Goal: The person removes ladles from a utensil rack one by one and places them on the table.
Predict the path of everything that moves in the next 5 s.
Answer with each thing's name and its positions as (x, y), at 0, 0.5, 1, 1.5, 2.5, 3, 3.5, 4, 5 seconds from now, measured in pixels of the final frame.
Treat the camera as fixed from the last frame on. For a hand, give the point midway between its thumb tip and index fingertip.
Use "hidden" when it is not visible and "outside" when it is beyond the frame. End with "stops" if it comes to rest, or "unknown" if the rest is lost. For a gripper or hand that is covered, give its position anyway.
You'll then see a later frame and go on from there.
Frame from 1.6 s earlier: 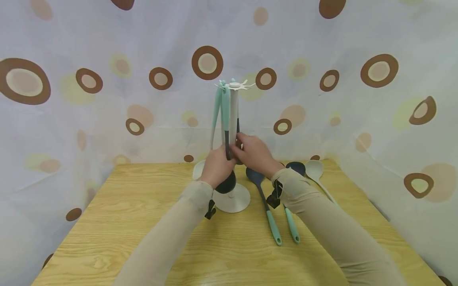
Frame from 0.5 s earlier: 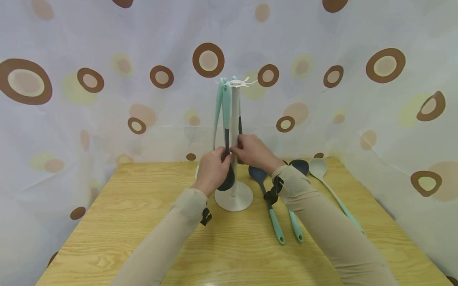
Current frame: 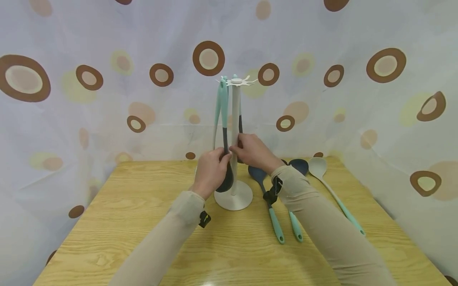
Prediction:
dark ladle with mint handle: (225, 138) (208, 135) (191, 136) (182, 168) (158, 203) (156, 209) (154, 211) (136, 207) (131, 204)
left hand: (235, 156) (230, 154) (198, 151) (189, 174) (165, 193) (165, 196) (164, 203) (147, 198) (142, 195)

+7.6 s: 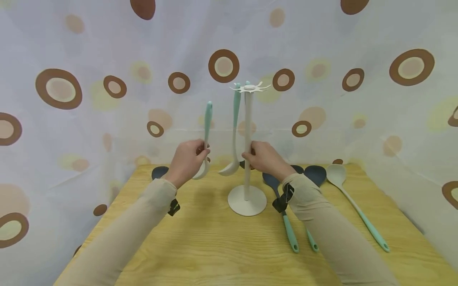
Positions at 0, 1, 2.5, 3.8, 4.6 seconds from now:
white ladle with mint handle: (206, 143) (189, 194) (174, 207) stops
left hand: (216, 150) (195, 193) (189, 198) (234, 156) (239, 149)

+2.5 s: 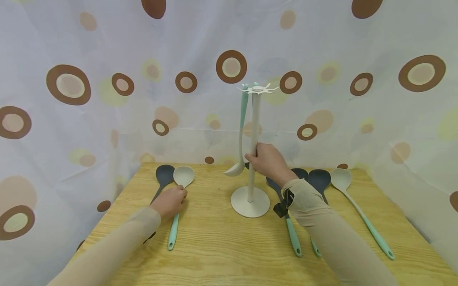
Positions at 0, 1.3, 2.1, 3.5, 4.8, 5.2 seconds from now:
white ladle with mint handle: (241, 136) (241, 136) (236, 140) (212, 186) (201, 206) (202, 207)
left hand: (193, 197) (239, 157) (245, 150) (219, 182) (213, 195) (215, 193)

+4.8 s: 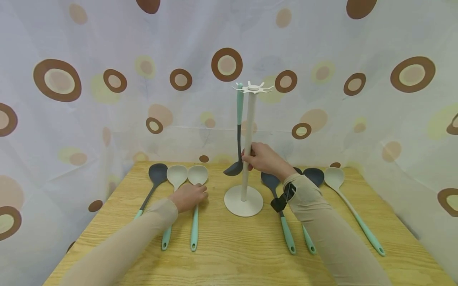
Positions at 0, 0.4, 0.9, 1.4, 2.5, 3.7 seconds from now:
dark ladle with mint handle: (239, 133) (239, 133) (239, 133) (238, 136) (229, 132) (225, 189)
left hand: (208, 194) (210, 192) (230, 166) (242, 150) (240, 141) (230, 186)

